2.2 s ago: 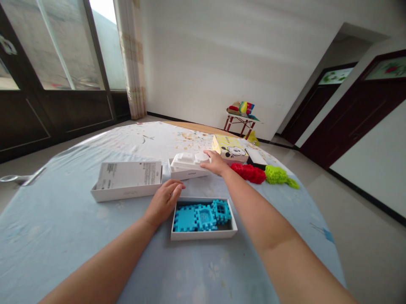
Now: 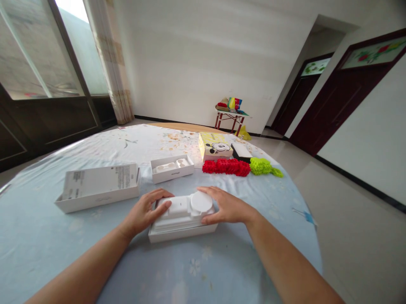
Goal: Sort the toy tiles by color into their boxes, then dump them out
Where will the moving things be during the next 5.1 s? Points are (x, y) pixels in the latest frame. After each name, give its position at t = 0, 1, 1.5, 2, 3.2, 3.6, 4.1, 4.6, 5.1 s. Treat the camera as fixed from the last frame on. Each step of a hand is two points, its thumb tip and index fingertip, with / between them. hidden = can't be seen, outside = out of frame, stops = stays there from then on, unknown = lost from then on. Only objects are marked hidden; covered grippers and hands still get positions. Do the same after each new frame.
white box holding blue tiles: (183, 225) (183, 224) (198, 216) (208, 192) (217, 181) (195, 142) (185, 146) stops
white molded insert with round bump: (183, 209) (184, 209) (201, 201) (213, 181) (220, 170) (196, 132) (186, 139) (185, 141) (183, 142)
left hand: (171, 203)/(174, 201) (158, 191)/(165, 192) (155, 189)/(165, 192) (157, 189)/(166, 194) (160, 189)/(168, 196) (162, 190)/(171, 198) (164, 190)/(173, 200) stops
right hand: (204, 228)/(196, 189) (215, 240)/(204, 187) (229, 228)/(221, 182) (231, 209)/(234, 171) (234, 193)/(242, 163) (199, 149)/(215, 132) (184, 148)/(199, 138) (186, 150)/(198, 139) (184, 152)/(196, 142)

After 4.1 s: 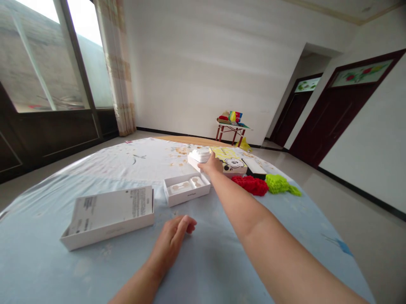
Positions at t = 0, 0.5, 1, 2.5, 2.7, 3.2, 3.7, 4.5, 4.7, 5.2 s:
white box holding blue tiles: (199, 162) (198, 162) (198, 164) (209, 163) (213, 164) (222, 164) (226, 168) stops
white molded insert with round bump: (201, 155) (199, 156) (198, 158) (208, 158) (211, 157) (221, 158) (224, 160) stops
shallow white box lid: (187, 190) (187, 190) (187, 190) (187, 190) (187, 190) (187, 190) (188, 190) (192, 204) (195, 206) (197, 204)
white insert with cutouts: (187, 185) (187, 185) (187, 185) (187, 185) (187, 185) (187, 185) (187, 184) (191, 200) (195, 202) (198, 201)
yellow cartoon box: (228, 160) (228, 160) (228, 160) (233, 160) (236, 161) (244, 161) stops
left hand: (189, 217)/(197, 229) (191, 219)/(198, 231) (191, 219)/(198, 230) (188, 216)/(195, 228) (187, 217)/(194, 230) (187, 217)/(193, 227) (189, 217)/(195, 229) (191, 226)/(196, 233) (196, 231)/(199, 235) (197, 230)/(198, 226)
right hand: (199, 165)/(213, 153) (200, 166)/(212, 154) (199, 168)/(209, 157) (196, 165)/(199, 167) (199, 164)/(202, 166) (210, 164)/(212, 167) (192, 177)/(192, 171) (206, 210)/(204, 209) (214, 209)/(211, 202) (233, 206)/(228, 203)

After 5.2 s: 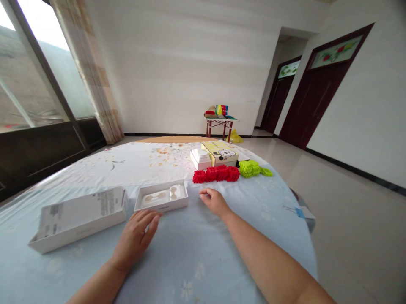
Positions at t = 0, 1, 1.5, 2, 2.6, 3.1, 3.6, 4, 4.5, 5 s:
shallow white box lid: (162, 198) (171, 210) (168, 210) (166, 205) (176, 208) (170, 208) (167, 209) stops
white insert with cutouts: (162, 195) (172, 205) (170, 206) (179, 168) (173, 174) (162, 187) stops
white box with printed label: (82, 211) (82, 211) (82, 211) (82, 211) (82, 211) (82, 211) (82, 211) (90, 209) (80, 180) (99, 161)
left hand: (159, 220)/(163, 217) (170, 224)/(164, 202) (166, 227)/(142, 197) (165, 221)/(134, 197) (163, 229)/(153, 196) (155, 224)/(148, 194) (138, 206)/(131, 187) (104, 211)/(97, 191) (91, 182)/(69, 171) (100, 170)/(81, 160)
right hand: (202, 196)/(198, 193) (188, 200)/(189, 191) (180, 202)/(183, 192) (192, 166)/(198, 154) (181, 170)/(188, 167) (204, 174)/(204, 172) (218, 190)/(216, 189) (217, 192)/(215, 191) stops

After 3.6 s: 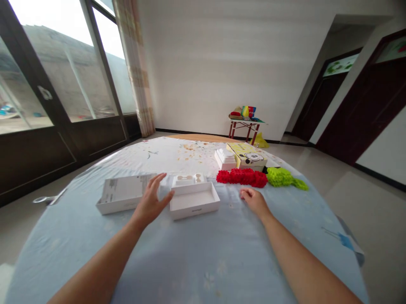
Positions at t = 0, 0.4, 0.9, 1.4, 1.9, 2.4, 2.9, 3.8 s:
white box with printed label: (127, 188) (135, 186) (132, 162) (145, 148) (156, 164) (155, 168) stops
left hand: (171, 191)/(167, 174) (143, 190)/(139, 173) (139, 164)/(124, 154) (144, 156)/(133, 146) (159, 171)/(157, 159) (165, 170)/(162, 167) (180, 185)/(175, 181) (239, 244)/(243, 235)
right hand: (243, 191)/(240, 190) (241, 193)/(239, 193) (241, 195)/(238, 193) (240, 195)/(238, 193) (240, 194)/(238, 193) (240, 194)/(238, 193) (240, 195)/(238, 193) (281, 176)/(277, 172)

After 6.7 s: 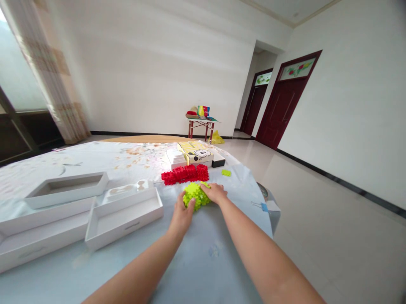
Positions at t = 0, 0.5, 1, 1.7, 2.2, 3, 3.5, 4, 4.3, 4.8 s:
shallow white box lid: (125, 218) (125, 218) (125, 218) (125, 218) (125, 218) (125, 218) (125, 218) (124, 228) stops
long white box lid: (43, 232) (43, 232) (43, 232) (43, 232) (43, 232) (43, 232) (43, 232) (43, 232) (43, 232) (52, 236)
bunch of lime green tiles: (197, 195) (179, 207) (185, 200) (183, 203) stops
single lime green tile: (226, 173) (226, 173) (224, 172) (212, 181) hidden hidden hidden hidden hidden hidden
left hand: (193, 199)/(186, 192) (174, 213)/(168, 203) (178, 219)/(168, 202) (179, 228)/(167, 207) (176, 234)/(168, 211) (178, 231)/(172, 206) (114, 211)/(114, 202) (93, 208)/(101, 211) (83, 221)/(84, 224) (46, 257)/(69, 242)
right hand: (200, 185)/(205, 188) (185, 194)/(191, 194) (223, 176)/(223, 171) (211, 188)/(211, 178) (210, 205)/(210, 187) (203, 205)/(207, 183) (140, 229)/(137, 215) (146, 224)/(138, 228) (145, 229)/(137, 228) (142, 230)/(136, 231)

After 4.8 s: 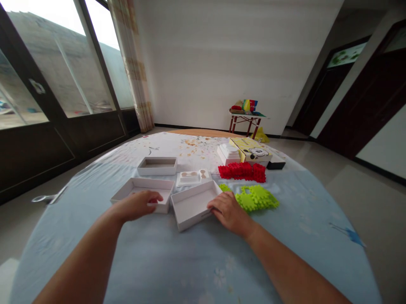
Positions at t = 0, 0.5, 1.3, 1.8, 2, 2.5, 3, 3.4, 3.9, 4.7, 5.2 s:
shallow white box lid: (197, 204) (200, 226) (187, 225) (186, 227) (185, 226) (186, 224) (185, 224) (194, 212) (197, 205) stops
long white box lid: (145, 193) (161, 192) (172, 195) (171, 196) (171, 196) (174, 195) (173, 195) (158, 194) (141, 193) (135, 193) (135, 193)
bunch of lime green tiles: (255, 198) (255, 198) (255, 198) (255, 198) (255, 198) (255, 198) (255, 198) (255, 198) (255, 198) (247, 200) (254, 198)
left hand: (156, 208)/(163, 202) (181, 186)/(184, 185) (165, 194)/(166, 189) (164, 192)/(165, 188) (165, 191)/(165, 187) (165, 189)/(166, 185) (165, 191)/(167, 187) (143, 189)/(149, 184) (153, 174)/(153, 167) (176, 185)/(175, 188) (175, 186)/(177, 190)
right hand: (212, 210)/(208, 210) (221, 229)/(215, 232) (210, 223)/(208, 220) (210, 223)/(208, 219) (208, 223)/(207, 220) (208, 223)/(205, 221) (208, 223)/(206, 221) (214, 215)/(213, 214) (214, 213)/(212, 210) (236, 207)/(231, 188) (254, 185)/(254, 171)

